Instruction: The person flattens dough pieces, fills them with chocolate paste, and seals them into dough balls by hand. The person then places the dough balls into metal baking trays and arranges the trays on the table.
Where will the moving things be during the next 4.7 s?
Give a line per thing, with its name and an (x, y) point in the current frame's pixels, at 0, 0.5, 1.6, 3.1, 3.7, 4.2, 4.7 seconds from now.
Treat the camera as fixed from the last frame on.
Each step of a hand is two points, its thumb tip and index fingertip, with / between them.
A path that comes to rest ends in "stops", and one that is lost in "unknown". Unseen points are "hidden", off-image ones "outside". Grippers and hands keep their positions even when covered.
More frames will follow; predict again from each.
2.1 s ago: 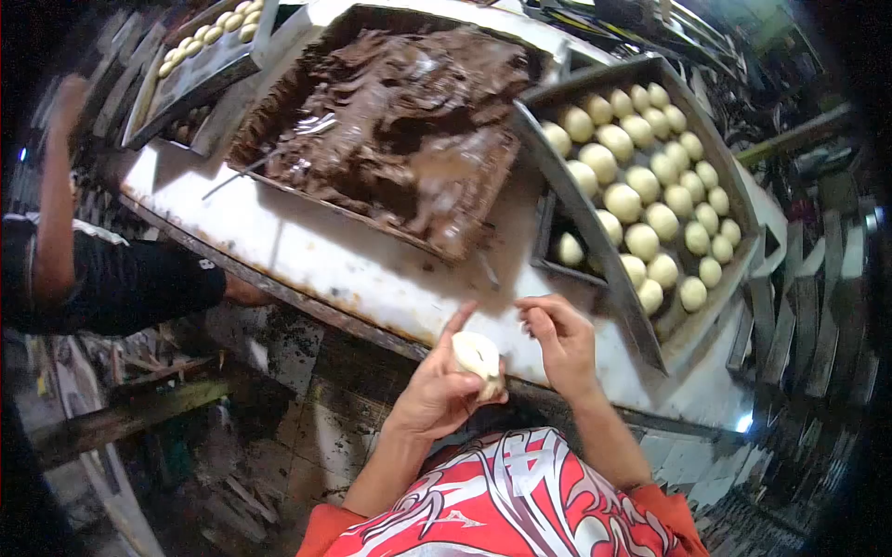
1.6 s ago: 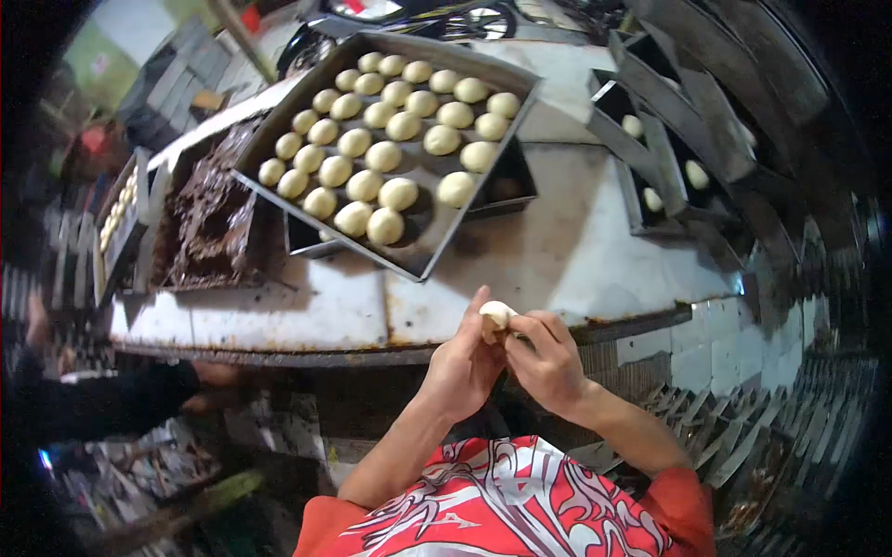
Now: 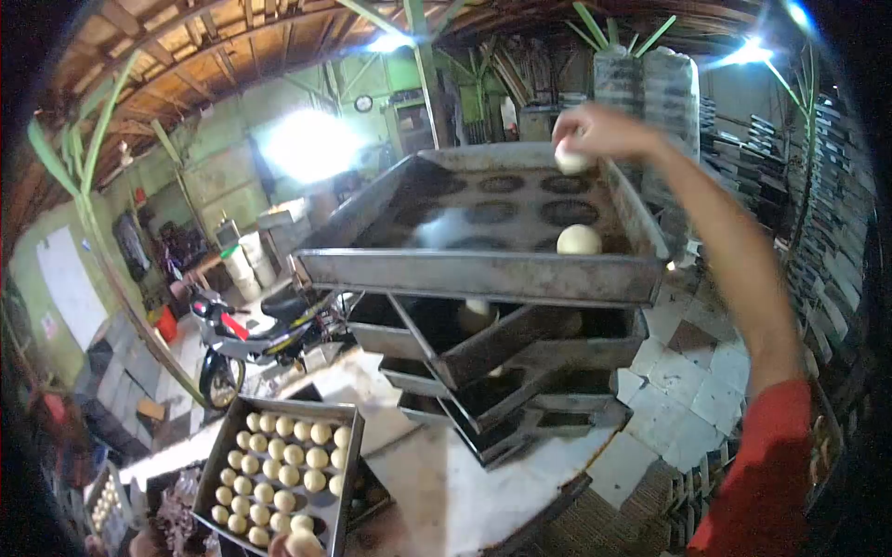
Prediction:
pale dough ball: (573, 156) hidden hidden hidden hidden (549, 191) (549, 191)
pale dough ball: (301, 526) outside outside (435, 532) (572, 380) (685, 113) hidden
pale dough ball: (337, 485) (337, 485) (337, 485) (337, 485) (324, 483) (315, 497) (391, 553)
left hand: (302, 550)/(282, 529) outside outside (422, 548)/(401, 531) (330, 500)/(332, 482) (309, 503)/(310, 489) outside/(392, 547)
right hand: (571, 143)/(565, 135) outside outside (445, 522)/(434, 513) (416, 538)/(416, 531) (632, 126)/(605, 114) (554, 292)/(540, 292)

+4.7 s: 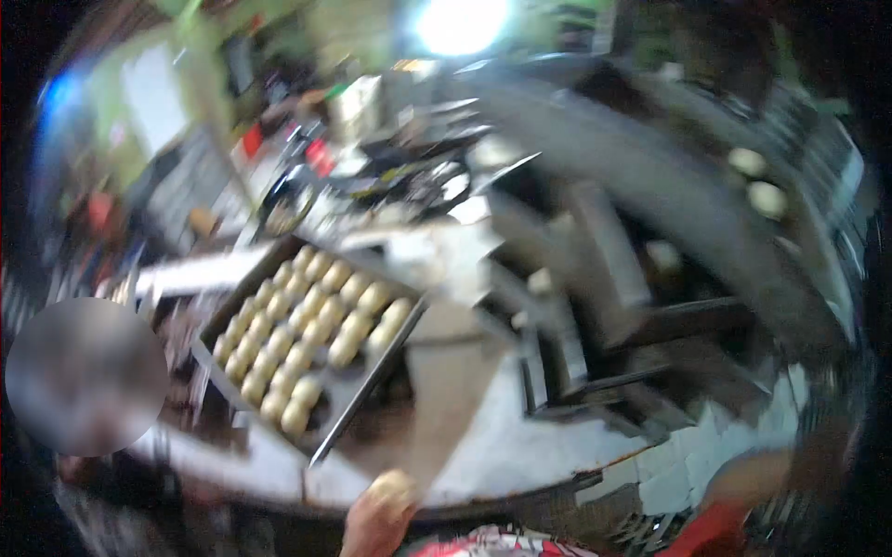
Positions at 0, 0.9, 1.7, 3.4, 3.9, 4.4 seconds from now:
small metal spatula: hidden (182, 418) (218, 434) hidden hidden hidden
pale dough ball: (393, 487) (231, 476) (197, 475) (478, 522) hidden hidden
pale dough ball: (307, 391) (307, 391) (307, 391) hidden hidden (379, 459)
left hand: (383, 495)/(394, 473) (198, 493)/(195, 467) (165, 470)/(171, 451) (314, 395)/(323, 380) unknown
right hand: (776, 305)/(753, 291) (175, 419)/(178, 416) (222, 441)/(213, 428) (474, 527)/(470, 519) unknown

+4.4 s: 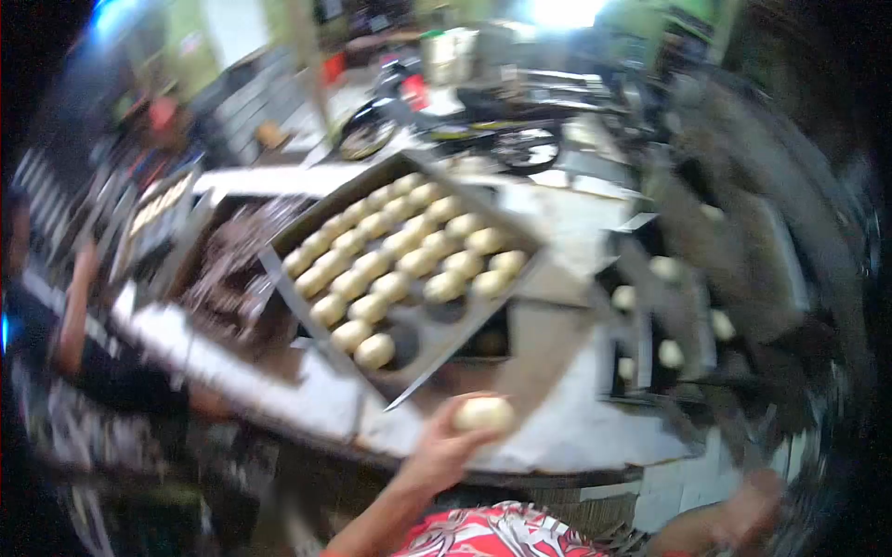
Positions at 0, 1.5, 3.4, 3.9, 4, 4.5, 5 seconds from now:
small metal spatula: hidden (260, 344) hidden hidden hidden hidden (278, 353)
pale dough ball: (482, 415) (187, 353) hidden hidden hidden hidden hidden
pale dough ball: (374, 351) (374, 351) hidden hidden hidden (459, 408) (214, 420)
left hand: (482, 425)/(484, 391) (168, 359)/(182, 339) (382, 351)/(390, 350) unknown
right hand: (703, 458)/(693, 431) (266, 358)/(260, 342) (516, 450)/(520, 436) unknown

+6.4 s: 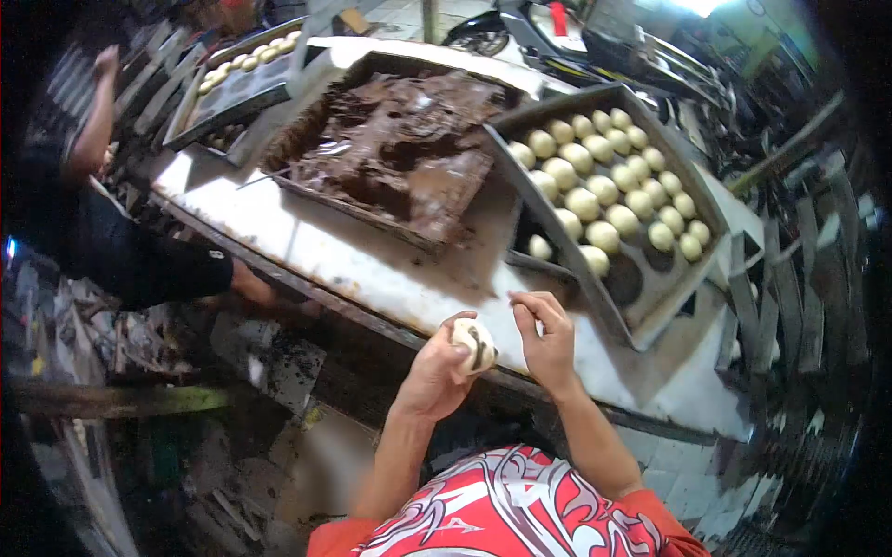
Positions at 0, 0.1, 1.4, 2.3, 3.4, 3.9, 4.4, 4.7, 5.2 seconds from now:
small metal spatula: (492, 283) hidden hidden hidden hidden (452, 244) (458, 273) stops
pale dough ball: (472, 345) (527, 368) hidden hidden hidden hidden hidden hidden hidden
pale dough ball: (661, 237) (661, 237) (664, 238) (702, 350) (392, 290) (345, 241) (482, 349) (655, 394) (660, 402)
left hand: (462, 344)/(476, 310) (524, 364)/(528, 331) (687, 251)/(694, 232) (746, 367)/(740, 336) (366, 294)/(375, 257) (306, 243)/(320, 207) (492, 358)/(482, 322) (686, 409)/(681, 388) (687, 369)/(696, 324)
right hand: (518, 305)/(515, 286) (551, 336)/(542, 328) (674, 401)/(676, 389) unknown

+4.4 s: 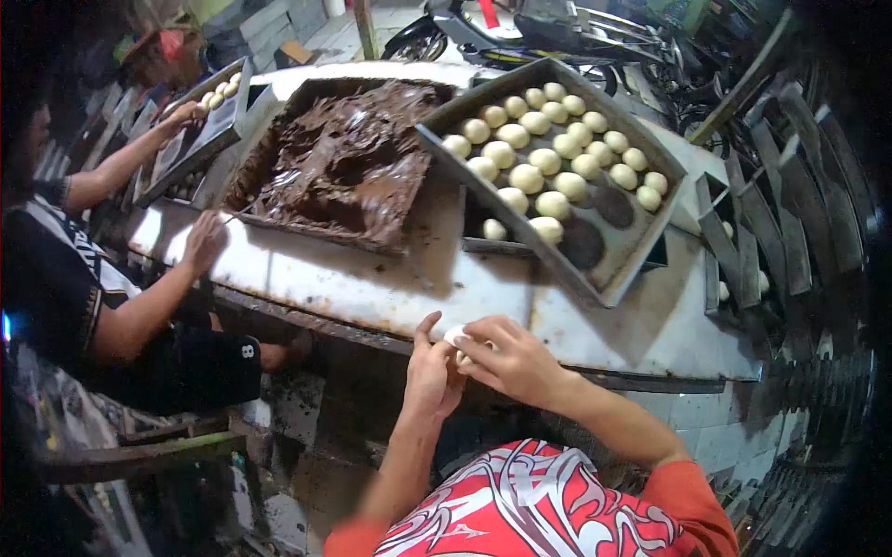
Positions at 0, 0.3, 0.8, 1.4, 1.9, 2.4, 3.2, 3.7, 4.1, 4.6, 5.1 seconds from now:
small metal spatula: (417, 270) (417, 270) (417, 270) hidden hidden hidden (378, 204) (348, 245) (415, 250) (426, 265) (426, 265)
pale dough ball: (454, 338) (640, 351) (651, 359) (660, 366) (838, 162) hidden hidden hidden hidden hidden hidden
pale dough ball: (624, 177) (624, 177) (624, 177) (625, 178) (694, 193) (673, 287) (375, 276) (351, 253) (323, 296) (618, 352) (782, 262)
left hand: (461, 344)/(448, 311) (675, 358)/(666, 338) (666, 317)/(665, 269) (630, 180)/(639, 167) (729, 197)/(707, 173) (695, 304)/(690, 280) (364, 293)/(373, 262) (322, 255)/(339, 235) (297, 296)/(315, 265) (621, 356)/(617, 332) (675, 323)/(672, 279)
right hand: (474, 357)/(470, 339) (688, 359)/(691, 351) (630, 348)/(632, 344) (676, 368)/(673, 355) unknown

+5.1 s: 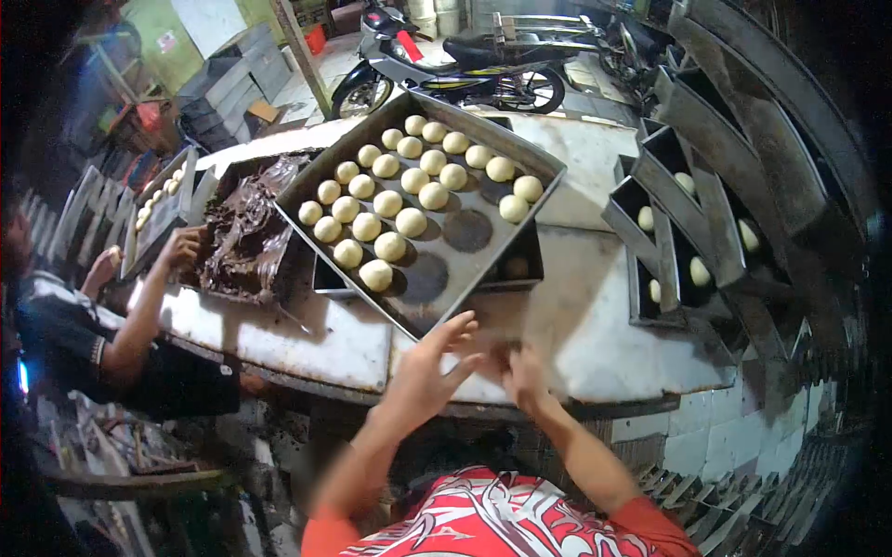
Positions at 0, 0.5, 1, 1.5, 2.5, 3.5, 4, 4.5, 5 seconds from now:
small metal spatula: (294, 320) hidden hidden hidden (255, 265) (281, 310) (295, 313) (315, 316) hidden
pale dough ball: (599, 260) (785, 60) hidden hidden hidden hidden hidden hidden hidden
pale dough ball: (514, 207) (515, 209) (491, 212) (424, 312) (269, 350) (261, 355) (470, 400) hidden hidden
left hand: (480, 358)/(467, 308) (501, 214)/(514, 192) (511, 188)/(515, 179) (419, 315)/(433, 287) (223, 371)/(235, 330) (217, 352)/(238, 333) (466, 415)/(476, 385) (519, 377)/(517, 330) (468, 215)/(484, 189)
right hand: (509, 362)/(512, 353) (540, 376)/(541, 361) unknown

